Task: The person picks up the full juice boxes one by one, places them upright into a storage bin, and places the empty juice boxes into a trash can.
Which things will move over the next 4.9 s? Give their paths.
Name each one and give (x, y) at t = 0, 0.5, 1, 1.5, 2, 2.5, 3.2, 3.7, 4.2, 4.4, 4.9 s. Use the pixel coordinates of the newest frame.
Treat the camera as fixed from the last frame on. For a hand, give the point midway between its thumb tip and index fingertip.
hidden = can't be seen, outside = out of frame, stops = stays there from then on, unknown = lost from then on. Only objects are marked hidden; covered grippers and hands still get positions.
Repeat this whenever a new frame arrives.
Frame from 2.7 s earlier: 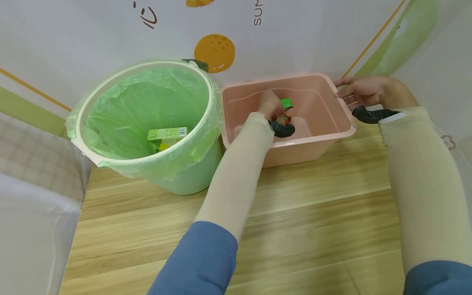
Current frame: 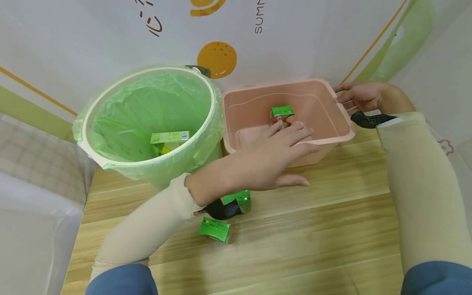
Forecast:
green and red juice box: (215, 231) (215, 231) (215, 231) (215, 231) (218, 230) (218, 230) (219, 231) (218, 227) (227, 204) (236, 194) (273, 156)
left hand: (311, 166) (260, 199) (214, 212) (206, 219) (220, 233) (223, 234) (224, 235) (224, 231) (234, 205) (245, 193) (279, 151)

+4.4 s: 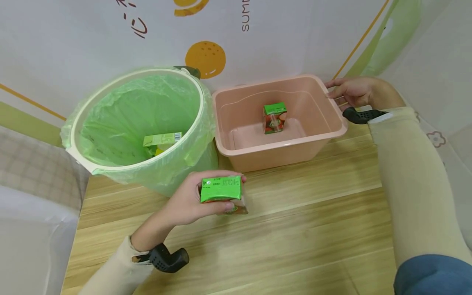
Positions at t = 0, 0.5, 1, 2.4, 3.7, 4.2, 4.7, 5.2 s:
green and red juice box: (223, 194) (257, 154) (269, 113) (254, 96) (252, 120) (252, 121) (249, 127) (245, 124)
left hand: (234, 192) (267, 149) (276, 106) (256, 87) (249, 121) (250, 124) (254, 114) (265, 106)

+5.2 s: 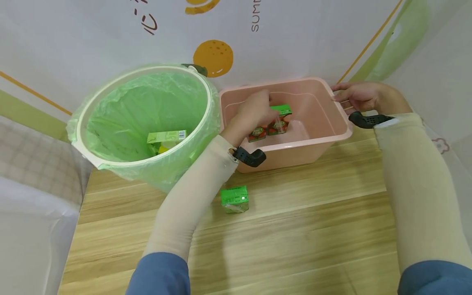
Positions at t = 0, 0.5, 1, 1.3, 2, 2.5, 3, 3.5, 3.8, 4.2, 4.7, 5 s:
green juice box: (235, 199) (235, 199) (235, 199) (235, 199) (236, 198) (236, 198) (239, 196) (248, 183) (264, 165) (280, 133) (299, 106) (298, 102)
left hand: (272, 107) (279, 132) (254, 167) (235, 185) (238, 199) (239, 198) (243, 194) (254, 180) (270, 158) (286, 122) (305, 92) (303, 91)

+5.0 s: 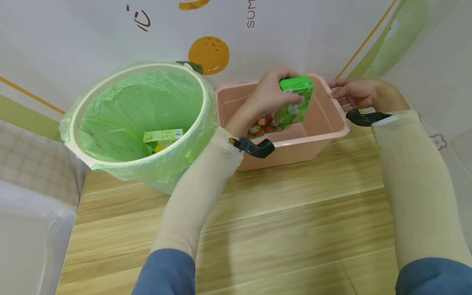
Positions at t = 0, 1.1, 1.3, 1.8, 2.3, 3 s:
green juice box: (294, 100) (274, 125) (276, 126) (273, 130) (271, 132) (270, 132)
left hand: (300, 89) (274, 122) (274, 124) (271, 131) stops

